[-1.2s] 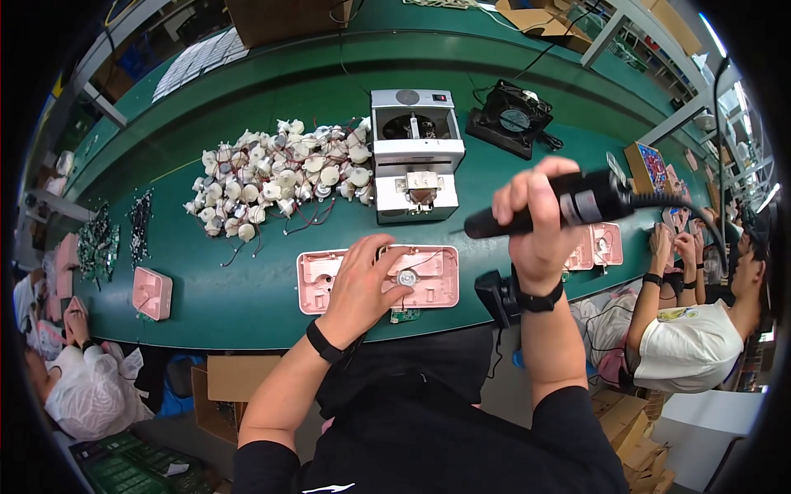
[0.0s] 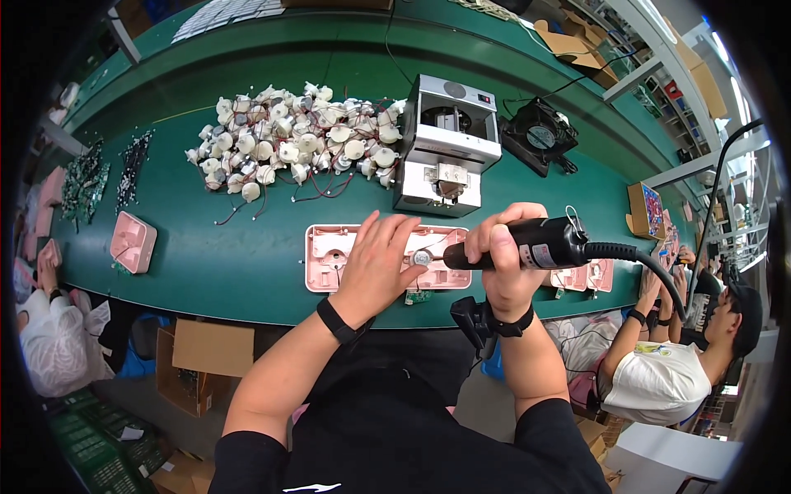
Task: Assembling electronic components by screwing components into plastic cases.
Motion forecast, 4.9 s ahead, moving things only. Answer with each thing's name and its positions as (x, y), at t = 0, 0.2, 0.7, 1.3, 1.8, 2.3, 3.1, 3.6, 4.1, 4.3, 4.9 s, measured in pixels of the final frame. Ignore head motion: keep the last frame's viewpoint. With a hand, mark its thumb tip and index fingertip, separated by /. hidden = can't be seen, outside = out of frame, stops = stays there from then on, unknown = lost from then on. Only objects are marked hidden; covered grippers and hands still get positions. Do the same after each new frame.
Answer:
black electric screwdriver: (525, 245) (516, 237) (508, 230) (542, 166) (495, 234) (472, 235) (524, 132) (565, 222) (560, 281) (558, 294) (562, 302)
small white motor with wires: (251, 191) (251, 191) (251, 191) (251, 191) (251, 191) (251, 191) (251, 191) (253, 195) (258, 251) (263, 256) (320, 268)
left hand: (419, 268)/(417, 221) (419, 268)/(416, 220) (420, 270)/(416, 222) (425, 266)/(414, 216) (424, 265)/(413, 214) (423, 264)/(413, 213) (263, 204)/(244, 181) (263, 203)/(247, 189) (253, 255)/(259, 240) (264, 259)/(270, 241) (326, 284)/(322, 260)
right hand: (493, 228)/(505, 215) (484, 222)/(496, 211) (470, 217)/(484, 206) (519, 141)/(523, 137) (451, 223)/(467, 206) (430, 225)/(448, 212) (502, 108)/(503, 112) (546, 195)/(547, 182) (542, 274)/(545, 241) (535, 292)/(547, 250) (542, 304)/(544, 259)

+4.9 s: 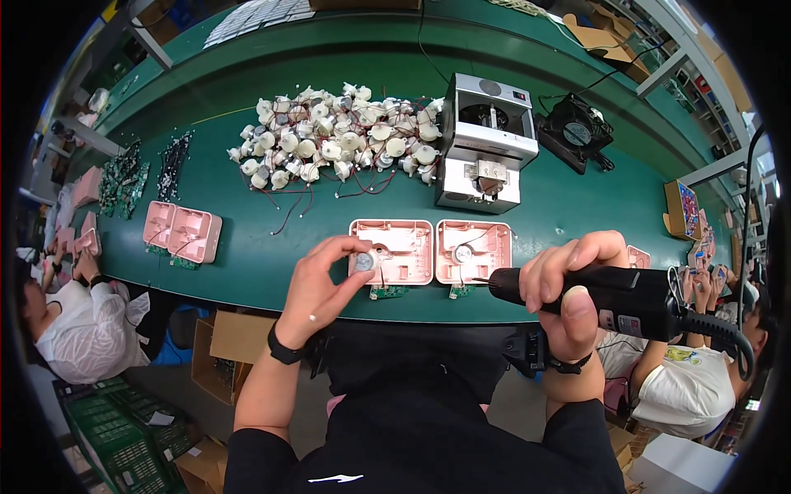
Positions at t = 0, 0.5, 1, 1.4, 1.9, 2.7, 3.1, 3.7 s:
black electric screwdriver: (593, 296) (570, 297) (453, 228) (441, 224) (578, 213) (495, 239) (419, 236) (419, 239)
left hand: (369, 278)/(365, 255) (383, 267)/(377, 243) (387, 267)/(382, 241) (388, 266)/(382, 238) (379, 272)/(357, 231) (397, 273)/(366, 230) (401, 271)/(369, 230) (399, 269)/(372, 234)
right hand: (574, 296)/(577, 254) (537, 299)/(549, 252) (401, 226)/(419, 202) (383, 228)/(399, 200) (552, 182)/(559, 168) (445, 225)/(463, 197) (366, 245)/(386, 209) (368, 246)/(381, 218)

